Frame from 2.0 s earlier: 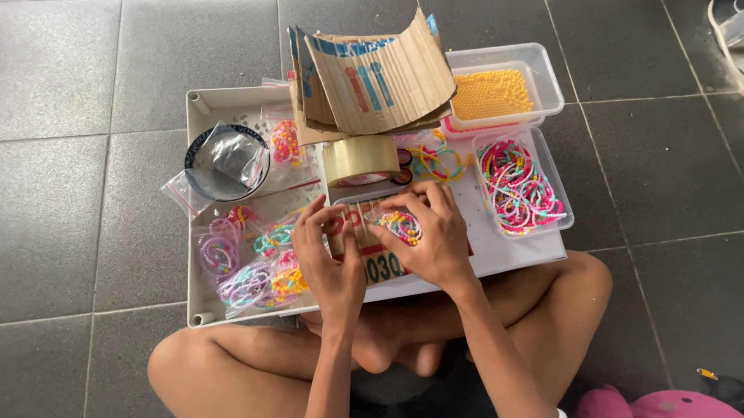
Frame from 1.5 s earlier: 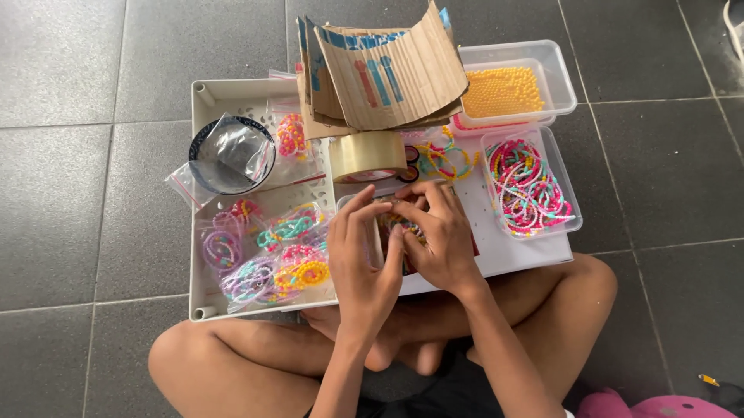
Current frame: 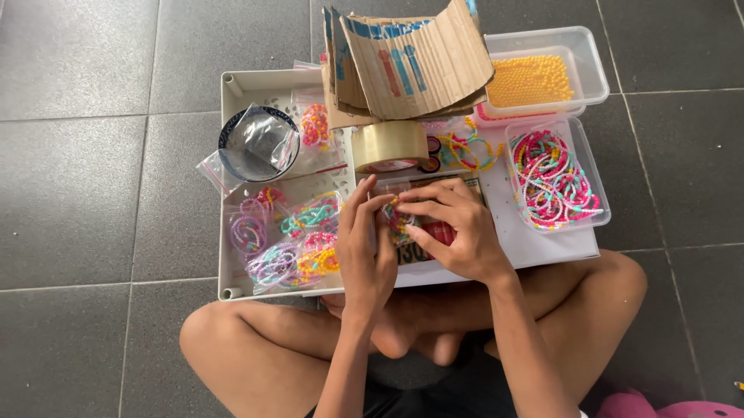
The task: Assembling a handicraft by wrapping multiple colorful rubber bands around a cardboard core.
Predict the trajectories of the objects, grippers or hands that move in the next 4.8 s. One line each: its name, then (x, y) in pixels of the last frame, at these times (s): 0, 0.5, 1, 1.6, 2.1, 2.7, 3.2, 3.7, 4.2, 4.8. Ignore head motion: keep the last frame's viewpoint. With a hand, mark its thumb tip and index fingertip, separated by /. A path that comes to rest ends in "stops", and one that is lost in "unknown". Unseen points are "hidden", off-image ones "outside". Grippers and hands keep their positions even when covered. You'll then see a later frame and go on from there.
small clear bag of multicolored bead bands: (401, 219) (392, 220) (392, 224) (391, 223) (394, 216) (402, 211) (405, 212) (415, 229) (418, 233) (420, 232)
left hand: (383, 214)/(395, 198) (405, 219)/(399, 199) (400, 227)/(405, 205) (398, 223)/(401, 196) (394, 217)/(392, 186) (375, 218)/(388, 187) (374, 222)/(384, 187) (369, 225)/(383, 192) (369, 227)/(386, 197) (375, 220)/(373, 193)
right hand: (405, 228)/(395, 211) (403, 227)/(403, 195) (415, 208)/(406, 193) (410, 209)/(404, 196) (417, 202)/(415, 189) (402, 231)/(405, 195) (406, 223)/(405, 204) (417, 220)/(408, 208) (419, 219)/(410, 198) (433, 216)/(426, 192)

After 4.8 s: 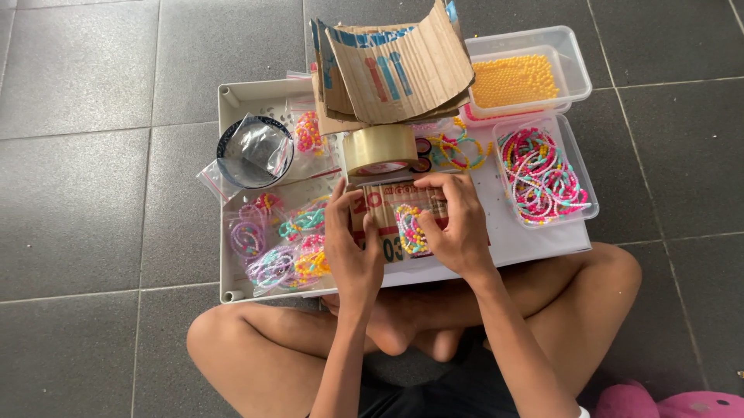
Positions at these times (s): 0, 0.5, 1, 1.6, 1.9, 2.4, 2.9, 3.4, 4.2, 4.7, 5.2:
left hand: (367, 217)/(363, 191) (366, 216)/(362, 192) (360, 218)/(345, 186) (360, 222)/(368, 181) (385, 223)/(391, 185) (392, 220)/(379, 180) (401, 223)/(383, 186) (398, 229)/(379, 188) (387, 232)/(374, 190) (388, 232)/(377, 194) (390, 231)/(384, 193)
right hand: (424, 212)/(415, 189) (397, 214)/(408, 184) (399, 214)/(407, 187) (396, 213)/(394, 198) (398, 213)/(401, 211) (399, 212)/(403, 217) (397, 209)/(402, 210) (405, 204)/(399, 200) (391, 193)/(388, 200) stops

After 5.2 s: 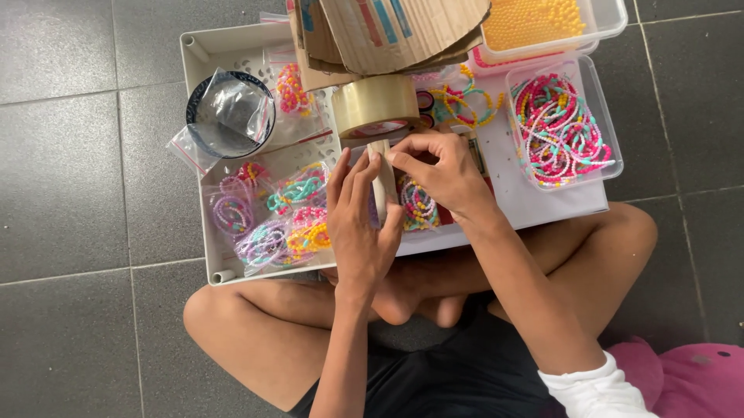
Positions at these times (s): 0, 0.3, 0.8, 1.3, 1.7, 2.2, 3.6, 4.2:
left hand: (391, 200)/(383, 156) (390, 195)/(378, 150) (377, 151)/(374, 144) (375, 153)/(378, 148) (375, 152)/(369, 165) (376, 151)/(374, 167) (371, 151)/(370, 168) (368, 148)/(366, 156)

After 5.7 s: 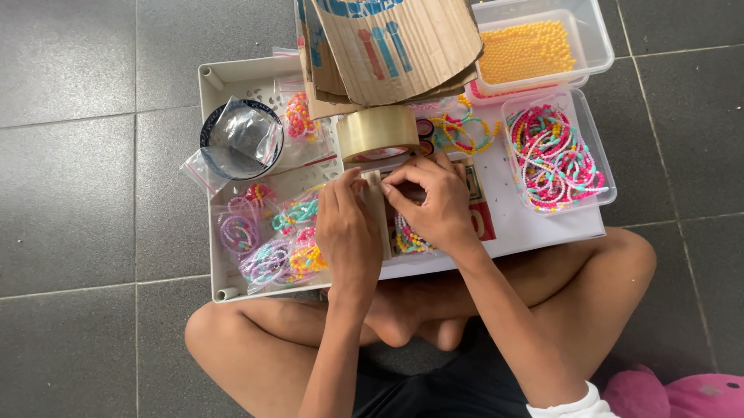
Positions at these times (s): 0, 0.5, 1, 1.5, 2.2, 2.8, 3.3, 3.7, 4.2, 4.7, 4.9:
left hand: (358, 185)/(363, 172) (379, 182)/(376, 181) (377, 180)/(372, 192) (371, 180)/(367, 188) (377, 188)/(374, 198) (375, 188)/(372, 194) (373, 185)/(366, 195) (364, 187)/(361, 189) (371, 185)/(369, 191) (362, 187)/(365, 194) (359, 187)/(364, 195)

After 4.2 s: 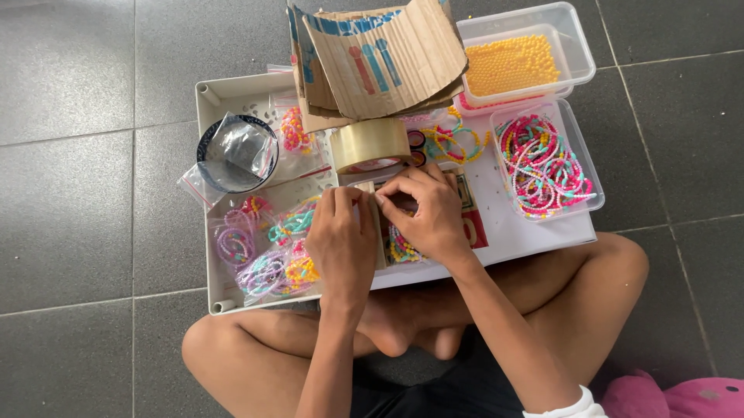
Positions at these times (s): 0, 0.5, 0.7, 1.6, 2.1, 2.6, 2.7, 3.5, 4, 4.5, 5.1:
small clear bag of multicolored bead bands: (402, 242) (402, 242) (402, 242) (402, 242) (402, 242) (402, 242) (402, 242) (402, 242) (402, 242) (396, 227) (407, 247)
left hand: (364, 193)/(361, 200) (355, 196)/(358, 203) (352, 196)/(357, 204) (348, 198)/(353, 196) (346, 197)/(350, 182) (360, 192)/(348, 182) (361, 195)/(351, 188) (348, 199)/(348, 198) (362, 207)/(355, 197) (393, 237)/(361, 182) (389, 238)/(371, 189)
right hand: (378, 199)/(380, 198) (379, 200)/(381, 200) (379, 200)/(381, 199) (380, 201)/(381, 200) (379, 201)/(380, 200) (380, 202)/(381, 200) (382, 205)/(385, 200) (372, 202)/(384, 203) (375, 200)/(386, 202) (382, 181)/(385, 195) (398, 224)/(388, 201)

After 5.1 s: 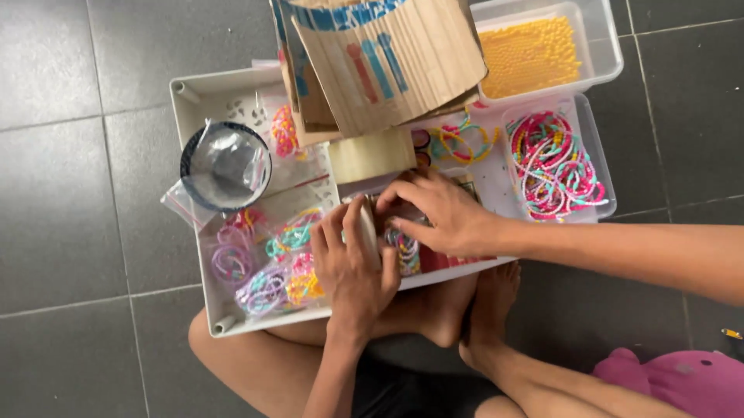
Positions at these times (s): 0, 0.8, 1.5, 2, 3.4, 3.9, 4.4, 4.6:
flat cardboard piece with red and black print: (428, 225) (420, 234) (418, 240) stops
left hand: (385, 243)/(364, 194) (373, 242)/(372, 205) (382, 245)/(385, 221) (376, 248)/(385, 229) (390, 251)/(387, 220) (390, 249)/(389, 219) (371, 245)/(357, 204) (370, 242)/(360, 211)
right hand: (394, 227)/(382, 201) (393, 227)/(400, 213) (398, 217)/(393, 213) (402, 219)/(407, 210) (410, 222)/(414, 219) (412, 222)/(416, 222) (401, 251)/(406, 218) (401, 244)/(399, 225)

